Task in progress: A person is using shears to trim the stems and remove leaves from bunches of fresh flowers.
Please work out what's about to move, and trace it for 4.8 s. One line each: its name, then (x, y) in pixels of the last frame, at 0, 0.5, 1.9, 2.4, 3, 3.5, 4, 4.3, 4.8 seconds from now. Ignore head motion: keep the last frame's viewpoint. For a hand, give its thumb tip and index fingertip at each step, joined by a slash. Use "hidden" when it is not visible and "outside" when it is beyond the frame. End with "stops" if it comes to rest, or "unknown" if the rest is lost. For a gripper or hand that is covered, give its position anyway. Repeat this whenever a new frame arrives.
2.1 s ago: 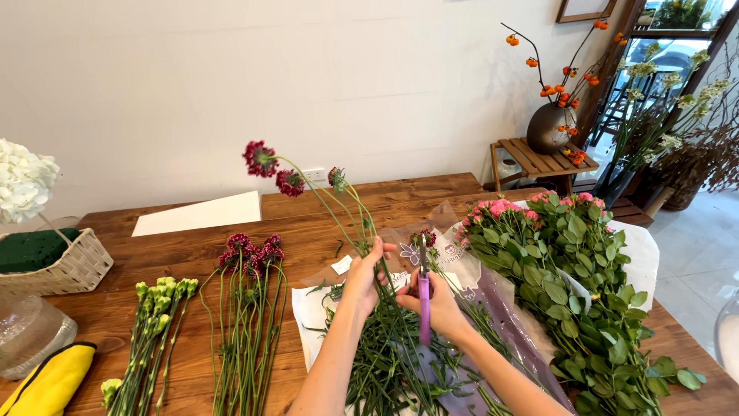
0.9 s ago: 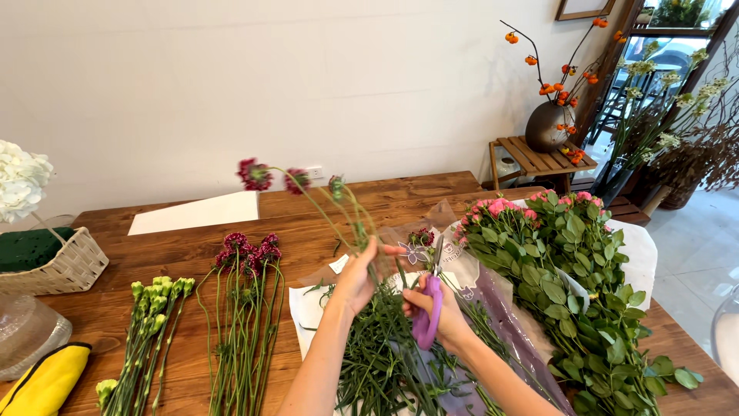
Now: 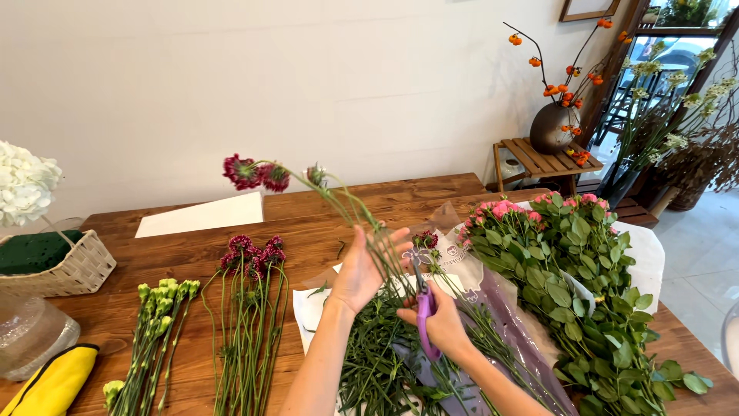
purple-handled shears: (424, 305) (430, 297) (424, 343) (501, 342) (512, 325) (448, 320) (450, 304) (446, 306) (439, 306)
burgundy scabiosa sprig with two open blooms: (387, 257) (353, 239) (270, 357) (270, 357) hidden hidden hidden hidden hidden
scabiosa sprig with one burgundy bloom and green buds: (473, 312) (473, 312) (473, 312) (473, 312) (493, 302) (424, 288) (431, 289) (426, 292) (421, 292)
left hand: (363, 225)/(391, 228) (362, 215)/(368, 220) (251, 340)/(233, 334) (361, 274)/(368, 272) (392, 301)/(399, 298) (426, 270)/(421, 270) (412, 280)/(414, 286) (393, 272)/(380, 247) (428, 293)/(409, 303)
right hand: (394, 313)/(409, 302) (399, 295)/(417, 295) (400, 346)/(405, 342) (505, 343)/(506, 352) (493, 333)/(501, 329) (424, 323)/(436, 314) (432, 310)/(444, 307) (422, 314)/(438, 305) (432, 316)/(434, 309)

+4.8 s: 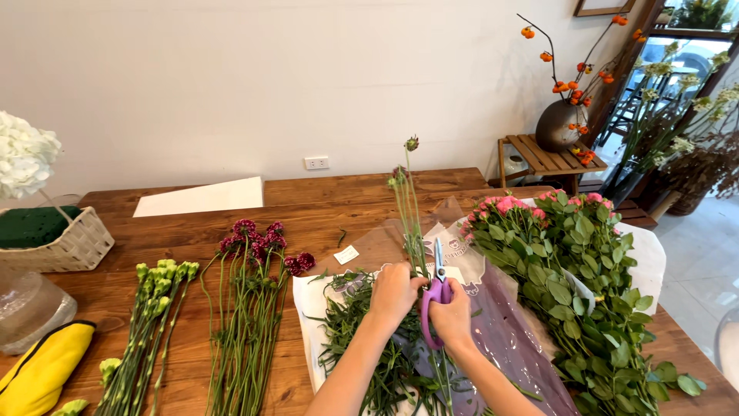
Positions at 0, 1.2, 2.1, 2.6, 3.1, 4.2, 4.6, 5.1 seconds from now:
purple-handled shears: (436, 292) (448, 284) (444, 288) (449, 291) (442, 294) (434, 295) (415, 295) (415, 287)
scabiosa sprig with one burgundy bloom and green buds: (421, 275) (432, 274) (421, 274) (428, 272) (417, 266) (416, 283) (398, 295) (400, 280)
left hand: (427, 279)/(407, 289) (415, 312)/(403, 326) (420, 273)/(412, 291) (422, 265)/(394, 223) (419, 256)/(413, 265) (408, 310)/(407, 308) (401, 322)/(399, 318) (387, 303)/(387, 298)
right hand: (429, 302)/(431, 295) (427, 292)/(439, 282) (417, 287)/(430, 279) (423, 293)/(436, 284) (416, 295)/(431, 288) (411, 301)/(423, 288) (410, 305)/(410, 298) (410, 286)/(418, 294)

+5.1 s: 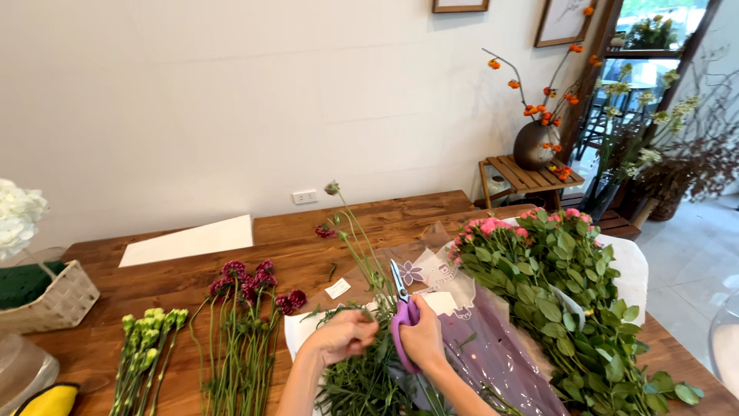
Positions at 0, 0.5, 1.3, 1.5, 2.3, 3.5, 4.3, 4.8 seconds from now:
purple-handled shears: (404, 314) (401, 317) (402, 315) (411, 316) (403, 318) (416, 324) (433, 341) (414, 323)
scabiosa sprig with one burgundy bloom and green buds: (387, 310) (386, 310) (387, 306) (392, 305) (363, 299) (352, 301) (308, 288) (358, 295)
left hand: (378, 333)/(377, 328) (394, 311)/(383, 330) (381, 326)/(380, 343) (371, 324)/(363, 304) (349, 251)/(374, 247) (337, 266)/(355, 292) (293, 249)/(315, 269) (340, 242)/(367, 243)
right hand: (400, 314)/(407, 321) (391, 326)/(392, 315) (389, 322)/(392, 306) (392, 325)/(402, 311) (374, 326)/(390, 308) (389, 335)/(405, 320) (414, 353)/(434, 346) (387, 329)/(397, 326)

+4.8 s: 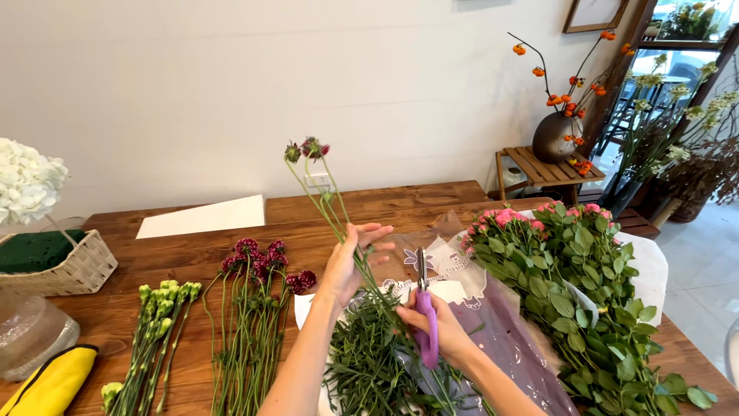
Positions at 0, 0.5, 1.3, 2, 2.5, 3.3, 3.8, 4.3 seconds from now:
purple-handled shears: (424, 307) (422, 306) (430, 313) (429, 310) (446, 320) (437, 301) (439, 293) (451, 282)
scabiosa sprig with one burgundy bloom and green buds: (369, 277) (367, 275) (359, 276) (368, 274) (353, 276) (425, 286) (424, 283) (431, 276)
left hand: (354, 224)/(381, 227) (359, 228)/(381, 241) (343, 220)/(367, 216) (358, 226)/(378, 232) (351, 237)/(360, 248) (418, 277)/(418, 288) (415, 282)/(407, 291) (390, 275)/(393, 289)
right hand: (396, 312)/(406, 310) (393, 314)/(405, 307) (404, 322)/(416, 317) (404, 325)/(412, 319) (422, 329)/(426, 323) (413, 301)/(426, 297) (412, 292)/(429, 287) (423, 280)/(436, 274)

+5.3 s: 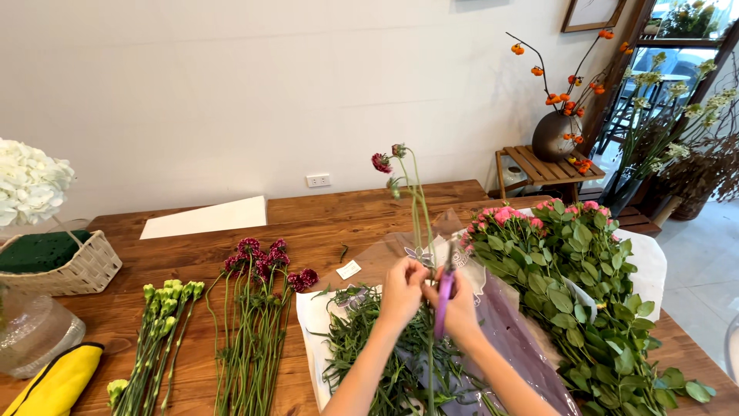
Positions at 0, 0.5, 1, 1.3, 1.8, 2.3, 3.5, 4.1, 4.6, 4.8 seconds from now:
purple-handled shears: (445, 288) (459, 282) (459, 276) (488, 268) (405, 280) (336, 391) outside stops
scabiosa sprig with one burgundy bloom and green buds: (431, 275) (437, 286) (435, 287) (467, 274) (359, 287) (179, 403) hidden hidden hidden hidden
large bunch of burgundy scabiosa: (251, 324) (251, 324) (251, 324) (251, 324) (251, 324) (251, 324) (248, 368) (230, 331) (219, 297) (224, 321)
left hand: (424, 271)/(426, 277) (429, 303)/(431, 302) (429, 294)/(424, 304) (400, 284)/(376, 310) (378, 293)/(373, 289) (193, 402)/(188, 394) outside/(226, 415) (230, 396)/(218, 381) (222, 359)/(199, 348) (219, 390)/(196, 376)
right hand: (421, 289)/(431, 284) (428, 281)/(444, 274) (430, 276)/(446, 269) (461, 269)/(475, 262) (375, 279)/(390, 271) (308, 408)/(332, 394) outside outside outside outside

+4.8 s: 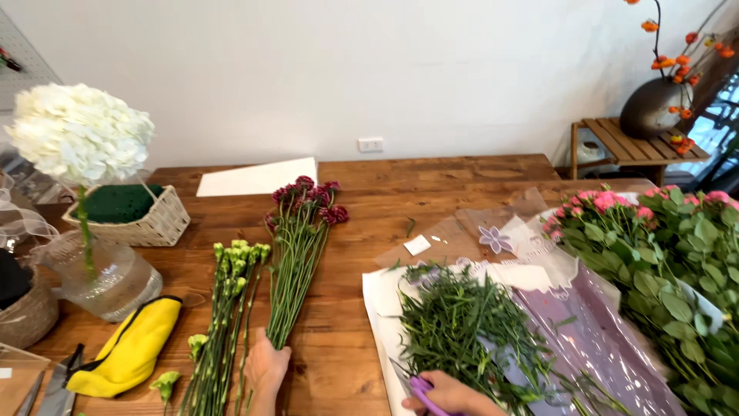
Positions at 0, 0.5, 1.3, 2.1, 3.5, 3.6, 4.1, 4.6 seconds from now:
purple-handled shears: (419, 389) (438, 382) (677, 328) (550, 295) (49, 393) (26, 378) outside outside
large bunch of burgundy scabiosa: (291, 283) (280, 272) stops
left hand: (284, 348)/(262, 331) (333, 297)/(326, 294) (368, 297)/(338, 325) (398, 281)/(395, 287) outside outside outside outside
right hand: (403, 404)/(414, 394) (413, 389)/(429, 393) (651, 320)/(664, 329) (524, 302)/(550, 302) outside/(36, 407) outside/(7, 397) outside outside

